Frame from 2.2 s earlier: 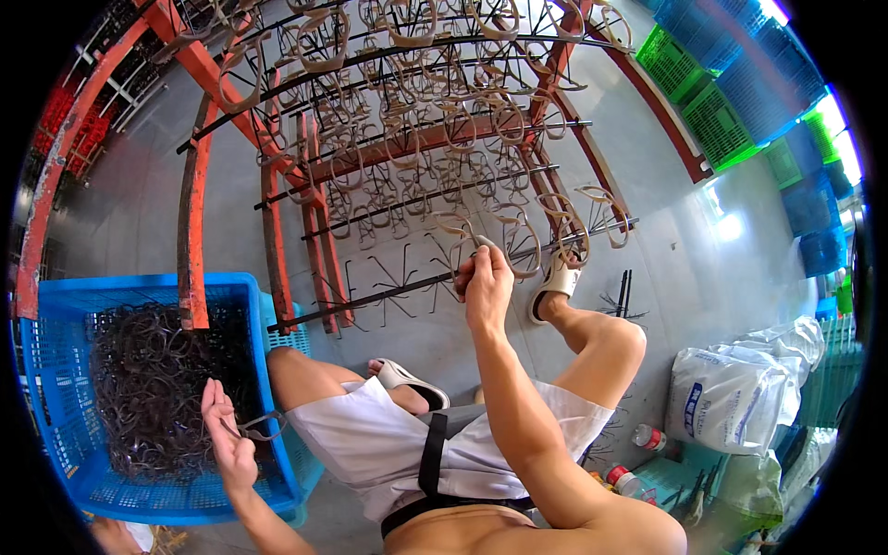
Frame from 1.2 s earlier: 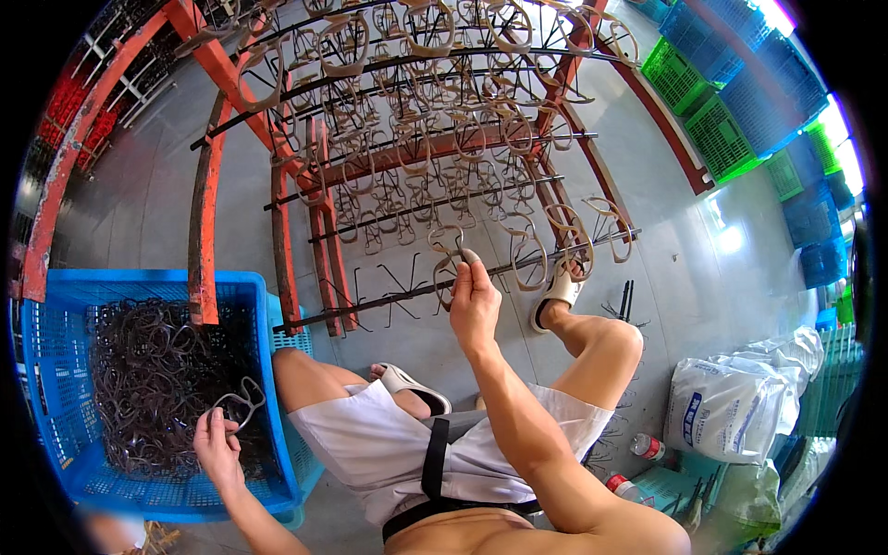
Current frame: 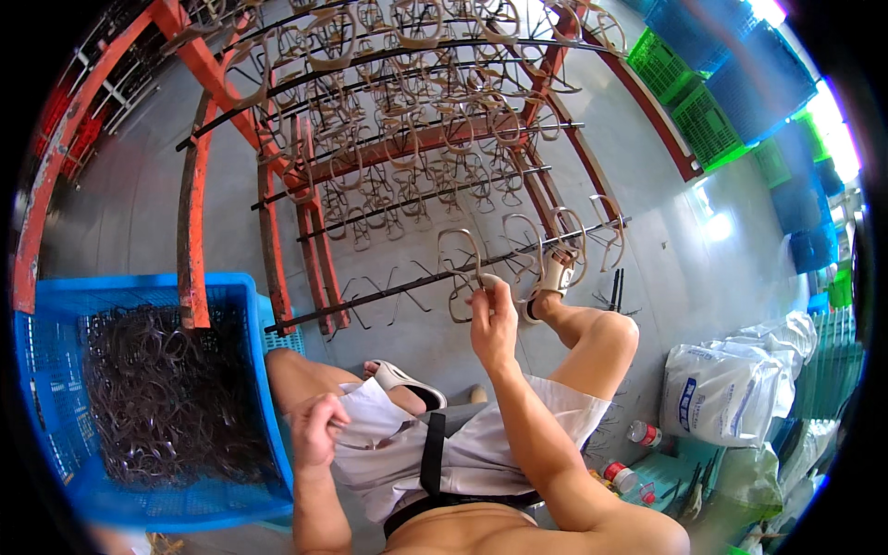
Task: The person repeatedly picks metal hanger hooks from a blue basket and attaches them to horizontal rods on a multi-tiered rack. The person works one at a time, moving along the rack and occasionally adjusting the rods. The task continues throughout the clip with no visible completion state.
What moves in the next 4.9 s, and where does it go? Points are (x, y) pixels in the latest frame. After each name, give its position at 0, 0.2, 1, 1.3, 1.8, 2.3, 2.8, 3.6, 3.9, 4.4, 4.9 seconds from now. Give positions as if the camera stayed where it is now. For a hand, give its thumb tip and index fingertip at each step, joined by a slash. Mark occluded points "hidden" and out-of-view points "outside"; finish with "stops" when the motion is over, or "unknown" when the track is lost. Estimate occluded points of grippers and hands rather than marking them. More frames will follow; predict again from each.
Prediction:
brown eyeglass frame: (462, 273) (460, 276) (465, 271) (454, 257) stops
brown eyeglass frame: (337, 420) (348, 392) (351, 381) (369, 403) (414, 313) (413, 270) (407, 270) (402, 270) (390, 278) (393, 280) (399, 274)
left hand: (330, 399)/(340, 418) (333, 339)/(345, 352) (334, 332)/(342, 343) (313, 355)/(329, 366) (353, 392)/(347, 379) (252, 425)/(246, 416) (250, 431)/(242, 438) (245, 429)/(250, 438) (251, 433)/(248, 436) (253, 421)/(239, 412) (233, 422)/(237, 414)
right hand: (478, 293)/(482, 282) (474, 296)/(480, 274) (446, 261)/(471, 267) (397, 406)/(396, 348) (426, 333)/(418, 318) (423, 269)/(426, 260) (423, 269)/(418, 259) (415, 267)/(408, 260) (397, 275)/(397, 266) (398, 278)/(402, 266) (402, 290)/(418, 263)

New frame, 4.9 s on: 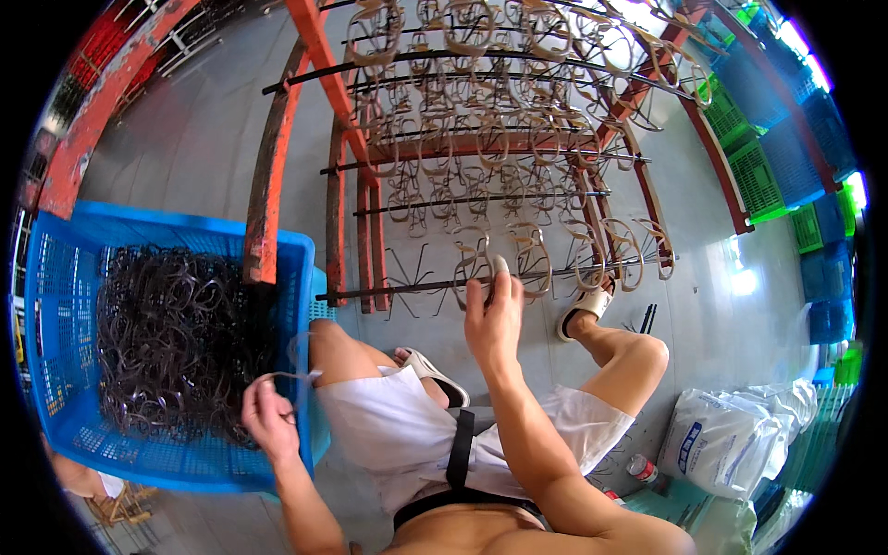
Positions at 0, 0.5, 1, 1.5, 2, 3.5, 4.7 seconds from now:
brown eyeglass frame: (473, 266) (490, 277) stops
brown eyeglass frame: (289, 375) (403, 323) (444, 271) (434, 274) (423, 278) (427, 264) hidden
brown eyeglass frame: hidden hidden hidden (270, 356) (278, 365) (287, 354) (637, 280)
left hand: (264, 383)/(270, 376) (348, 359)/(346, 347) (279, 371)/(271, 360) (259, 350)/(269, 352) (262, 361)/(269, 358) (271, 356)/(282, 351) (254, 378)/(230, 370)
right hand: (476, 282)/(496, 259) (408, 346)/(404, 316) (439, 271)/(445, 258) (434, 271)/(427, 264) (413, 282)/(422, 263) (423, 268)/(428, 256) (656, 303)/(652, 293)

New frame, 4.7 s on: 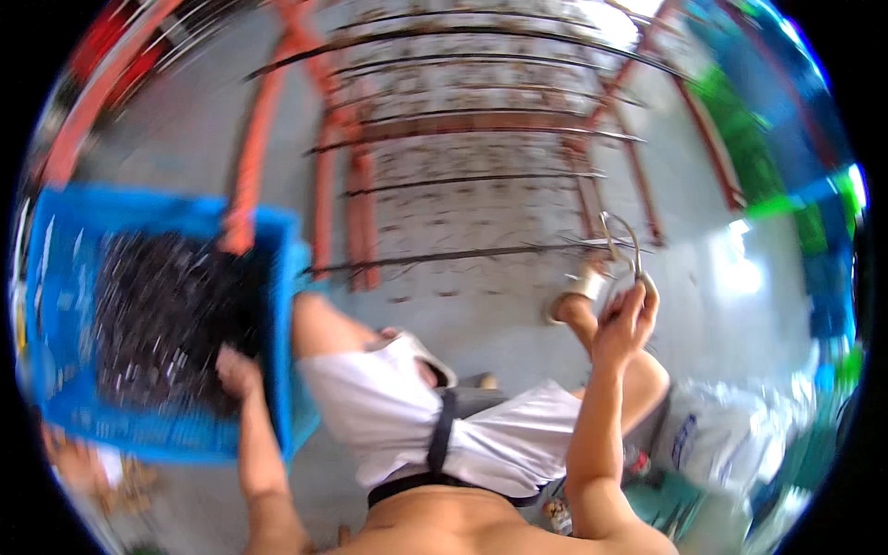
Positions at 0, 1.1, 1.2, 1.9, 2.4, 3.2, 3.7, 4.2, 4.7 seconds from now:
brown eyeglass frame: (622, 261) (628, 235) (627, 234) (624, 230) (619, 237) (636, 237) stops
brown eyeglass frame: hidden (228, 337) (227, 337) (202, 335) (207, 328) (322, 352) (398, 337) (456, 363) (605, 228)
brown eyeglass frame: hidden hidden hidden hidden hidden (258, 313) (336, 330) (377, 284) (416, 339)
left hand: (247, 355)/(224, 347) (234, 358)/(218, 337) (235, 355)/(219, 335) (200, 346)/(190, 339) (204, 329)/(203, 326) (243, 323)/(264, 318) (332, 333)/(344, 314) (369, 290)/(383, 286) (394, 322)/(405, 347)
right hand: (641, 284)/(638, 275) (653, 244)/(645, 240) (653, 244)/(645, 240) (649, 239)/(640, 234) (637, 241)/(631, 234) (514, 289)/(517, 260) (439, 325)/(419, 353) (505, 366)/(505, 347) (612, 237)/(610, 230)

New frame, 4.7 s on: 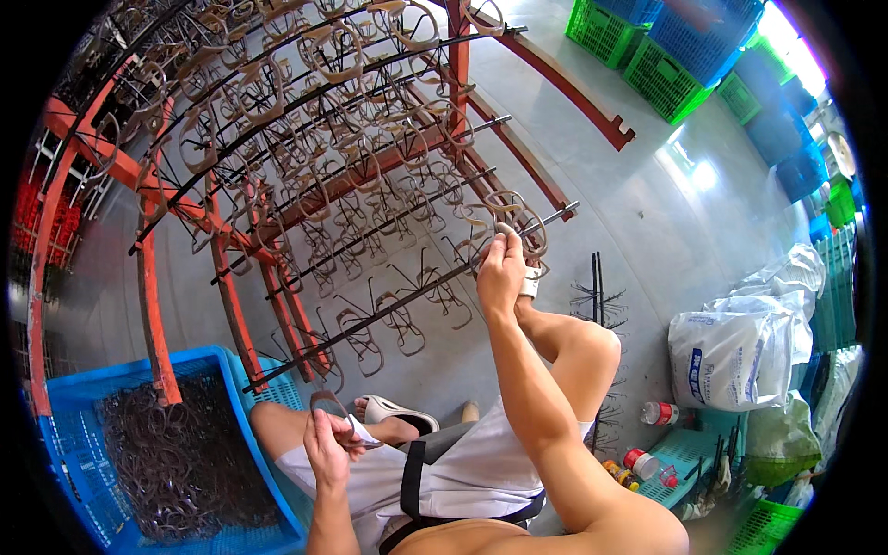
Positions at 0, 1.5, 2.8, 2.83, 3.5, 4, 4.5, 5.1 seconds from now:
brown eyeglass frame: (484, 233) (455, 248) (476, 250) stops
brown eyeglass frame: (341, 420) (345, 411) (441, 265) (438, 268) (421, 272) (406, 284) (417, 276) (417, 280)
brown eyeglass frame: hidden hidden hidden hidden (231, 437) (233, 438) (221, 438) (384, 305)
left hand: (315, 414)/(337, 431) (359, 426)/(353, 408) (241, 452)/(229, 451) (246, 459)/(233, 458) (235, 450)/(226, 441) (237, 448)/(231, 445) (231, 453)/(230, 443) (247, 446)/(233, 445)
right hand: (496, 237)/(494, 230) (471, 252)/(469, 246) (455, 272)/(452, 265) (454, 272)/(451, 265) (439, 274)/(432, 271) (420, 287)/(419, 274) (428, 287)/(437, 267) (400, 312)/(394, 305)

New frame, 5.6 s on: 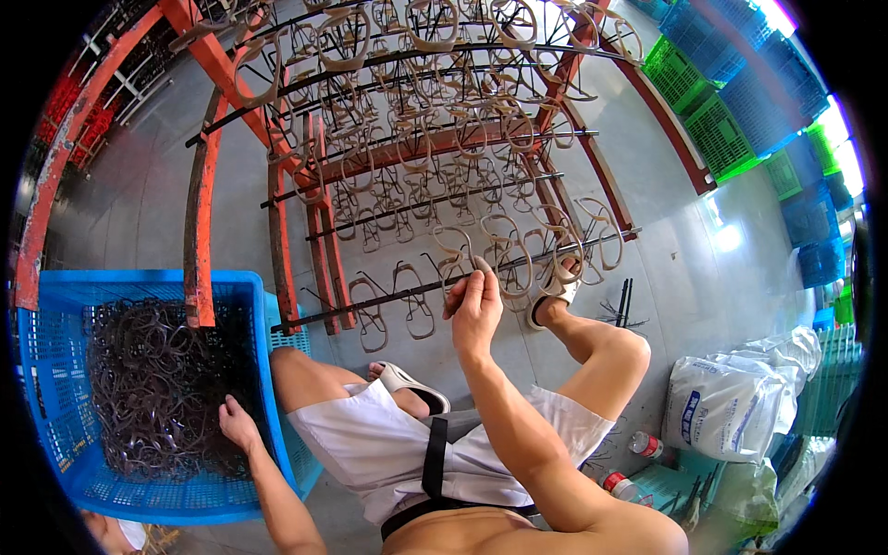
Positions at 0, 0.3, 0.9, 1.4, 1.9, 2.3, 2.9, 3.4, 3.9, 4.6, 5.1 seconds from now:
brown eyeglass frame: hidden (239, 395) (242, 396) (243, 383) (354, 440) (414, 279) (396, 277) (396, 280) (397, 280) (401, 277) (376, 281)
left hand: (230, 397)/(230, 402) (238, 398)/(230, 391) (235, 399)/(237, 394) (224, 404)/(228, 397) (313, 424)/(319, 423) (248, 398)/(238, 400) (260, 444)/(256, 439) (246, 415)/(245, 412) (252, 420)/(248, 416) stops
right hand: (477, 272)/(467, 265) (467, 268)/(460, 255) (459, 268)/(460, 256) (459, 268)/(455, 261) (373, 423)/(362, 403) (419, 281)/(422, 269) (407, 277)/(407, 263) (399, 276)/(398, 265) (412, 275)/(404, 274) (417, 270)/(404, 276) (392, 290)/(396, 272)

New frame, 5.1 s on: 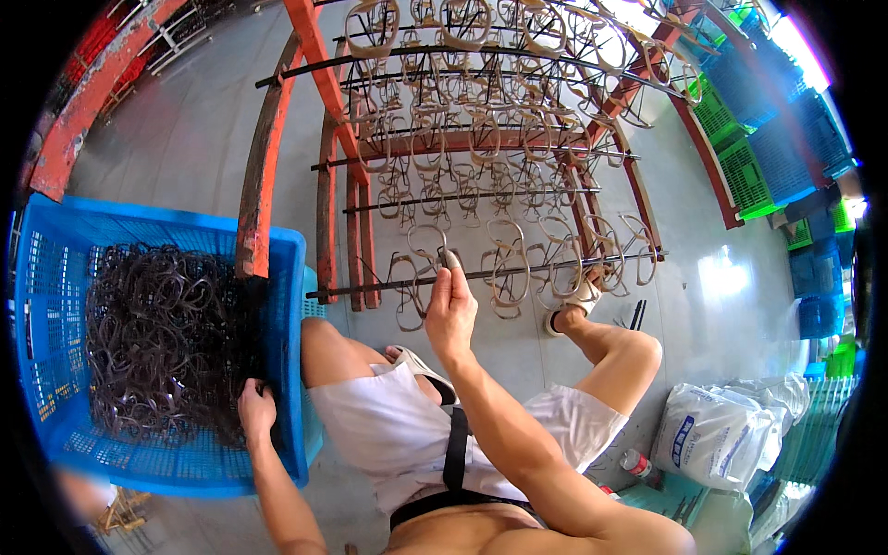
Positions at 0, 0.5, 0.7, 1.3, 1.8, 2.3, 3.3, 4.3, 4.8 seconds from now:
brown eyeglass frame: (429, 261) (427, 262) (430, 262) (449, 270) stops
brown eyeglass frame: hidden hidden hidden (252, 354) (273, 370) (311, 355) (393, 274) (384, 270) (379, 273)
brown eyeglass frame: hidden hidden hidden (246, 372) (264, 389) (280, 346) (331, 282) (332, 283) (329, 290)
left hand: (264, 388)/(259, 385) (263, 386)/(258, 384) (263, 385)/(259, 383) (222, 386)/(229, 385) (233, 393)/(241, 388) (309, 372)/(310, 363) (378, 289)/(369, 284) (368, 289)/(370, 291) (362, 292)/(368, 295)
right hand: (445, 271)/(448, 255) (441, 272)/(446, 256) (442, 268)/(449, 251) (343, 359)/(346, 327) (282, 351)/(270, 325) (325, 358)/(322, 340) (409, 284)/(400, 295) (393, 289)/(396, 270) (388, 297)/(394, 272)

